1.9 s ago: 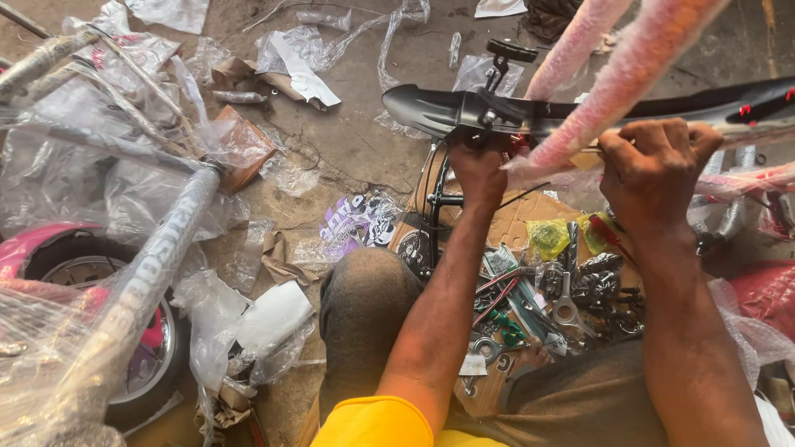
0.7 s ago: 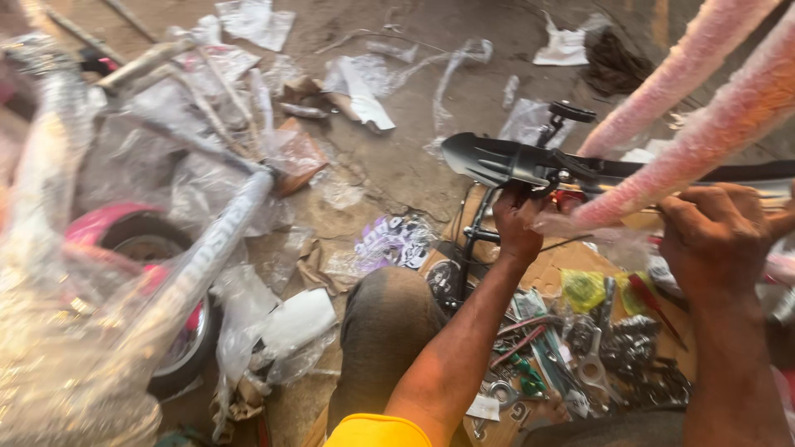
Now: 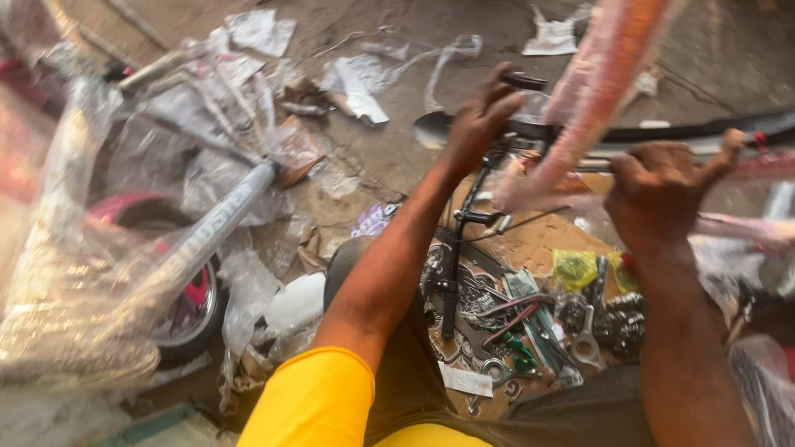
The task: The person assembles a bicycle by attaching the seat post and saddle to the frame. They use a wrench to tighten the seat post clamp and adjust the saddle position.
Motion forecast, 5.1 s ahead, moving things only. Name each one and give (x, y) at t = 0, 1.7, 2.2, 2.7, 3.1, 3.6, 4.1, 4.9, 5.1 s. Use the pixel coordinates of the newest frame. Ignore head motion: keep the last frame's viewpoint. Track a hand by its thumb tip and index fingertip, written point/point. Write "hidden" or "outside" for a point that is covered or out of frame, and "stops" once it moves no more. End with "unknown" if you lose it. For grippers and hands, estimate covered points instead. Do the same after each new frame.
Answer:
black plastic mudguard with red marks: (640, 140) (573, 179) (584, 172) (595, 164) (619, 152) (612, 149) (606, 149) (647, 160) (640, 151)
right hand: (642, 177)/(624, 184) (538, 210)/(541, 205) (475, 273)/(469, 271) (468, 263)/(471, 253) (474, 245)/(472, 248) (407, 267)/(411, 267) (400, 271)/(406, 266) (543, 223)/(539, 210) (561, 181)/(549, 179)

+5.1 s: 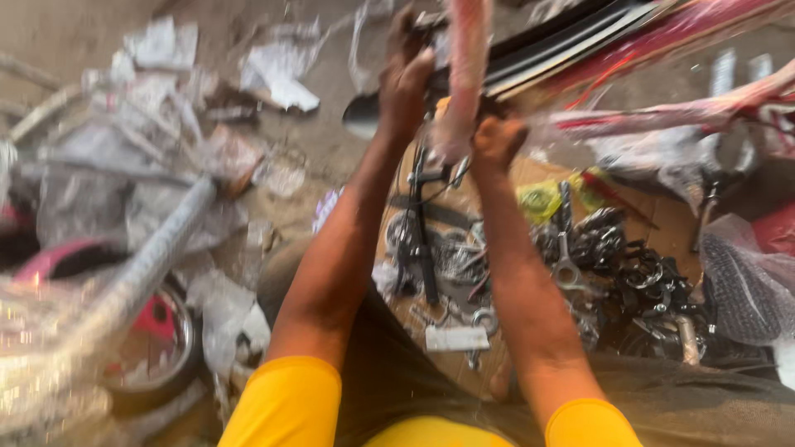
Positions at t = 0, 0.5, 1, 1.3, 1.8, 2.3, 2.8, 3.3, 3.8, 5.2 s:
black plastic mudguard with red marks: (553, 43) (552, 39) (556, 45) (549, 50) (540, 54) (533, 61) stops
left hand: (425, 54)/(406, 9) (424, 57)/(409, 9) (425, 61)/(408, 9) (426, 61)/(410, 8) (418, 73)/(410, 6) (407, 55)/(397, 5) (406, 40)/(405, 12) (406, 46)/(407, 16) stops
right hand: (491, 102)/(480, 103) (478, 104)/(477, 89) (478, 106)/(476, 112) (426, 223)/(441, 237) (403, 270)/(422, 269) (434, 246)/(431, 243) (455, 216)/(451, 200) (459, 187)/(456, 178) (461, 164)/(466, 155) (458, 105)/(470, 106)

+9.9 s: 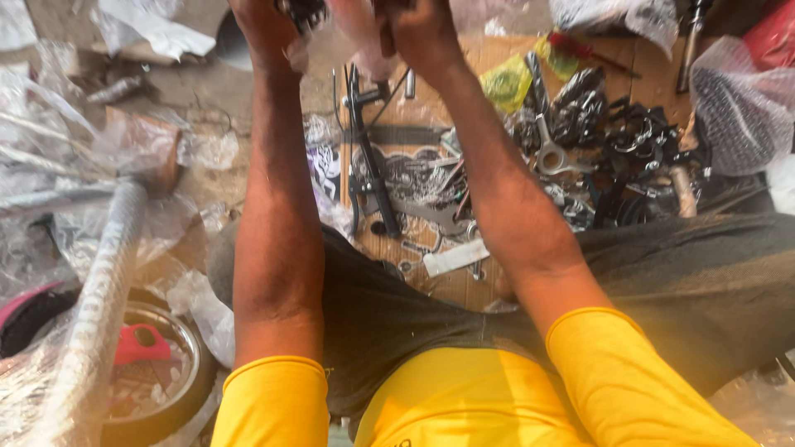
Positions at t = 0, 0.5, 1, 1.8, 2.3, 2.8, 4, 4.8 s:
small metal wrench: hidden hidden hidden (412, 74) outside (413, 3) outside outside
right hand: outside/(375, 16) (417, 82)/(421, 99) (440, 158)/(430, 154) (418, 93)/(416, 69) (393, 28)/outside (401, 19)/outside (391, 29)/outside (393, 31)/outside

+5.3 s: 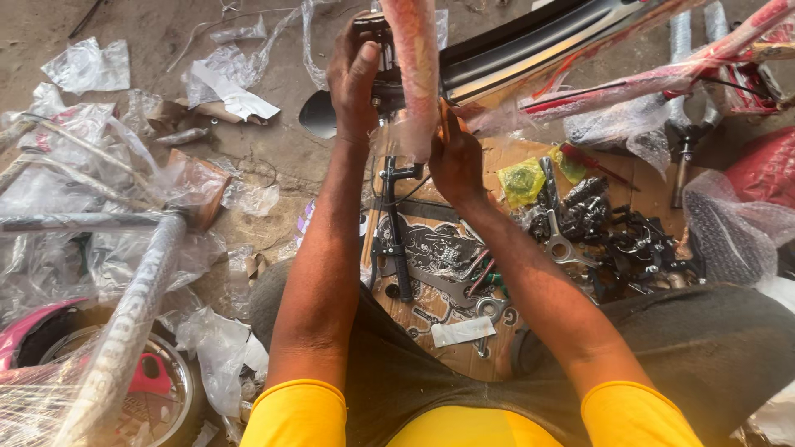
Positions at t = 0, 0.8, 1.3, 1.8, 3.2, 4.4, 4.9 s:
small metal wrench: (443, 97) (444, 102) (443, 98) (441, 98) (441, 97) (440, 102) (443, 117)

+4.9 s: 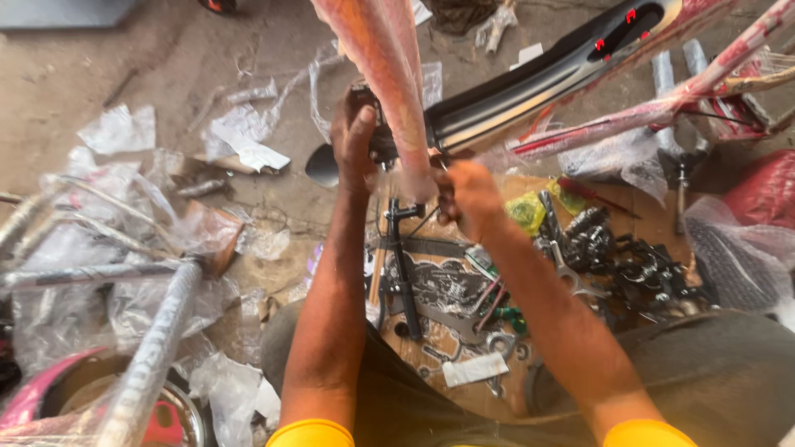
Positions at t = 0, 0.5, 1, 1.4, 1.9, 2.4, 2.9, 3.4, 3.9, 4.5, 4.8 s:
black plastic mudguard with red marks: (499, 103) (484, 108) (487, 103) (501, 103) (498, 105) (500, 108) (504, 106) (503, 106) (498, 105) (506, 119) (499, 113)
left hand: (365, 115)/(367, 79) (391, 108)/(386, 88) (383, 100)/(378, 72) (375, 110)/(373, 80) (369, 116)/(367, 80) (370, 116)/(370, 79) (370, 117)/(371, 79) (371, 116)/(372, 78) (328, 110)/(350, 78) (405, 95)/(405, 80) (408, 93)/(403, 76)
right hand: (438, 182)/(432, 159) (444, 172)/(445, 141) (445, 170)/(443, 146) (438, 177)/(442, 148) (441, 168)/(446, 145) (444, 183)/(439, 161) (450, 169)/(449, 161) (445, 168)/(448, 169) (442, 179)/(435, 175) (443, 180)/(438, 158) (432, 172)/(435, 141)

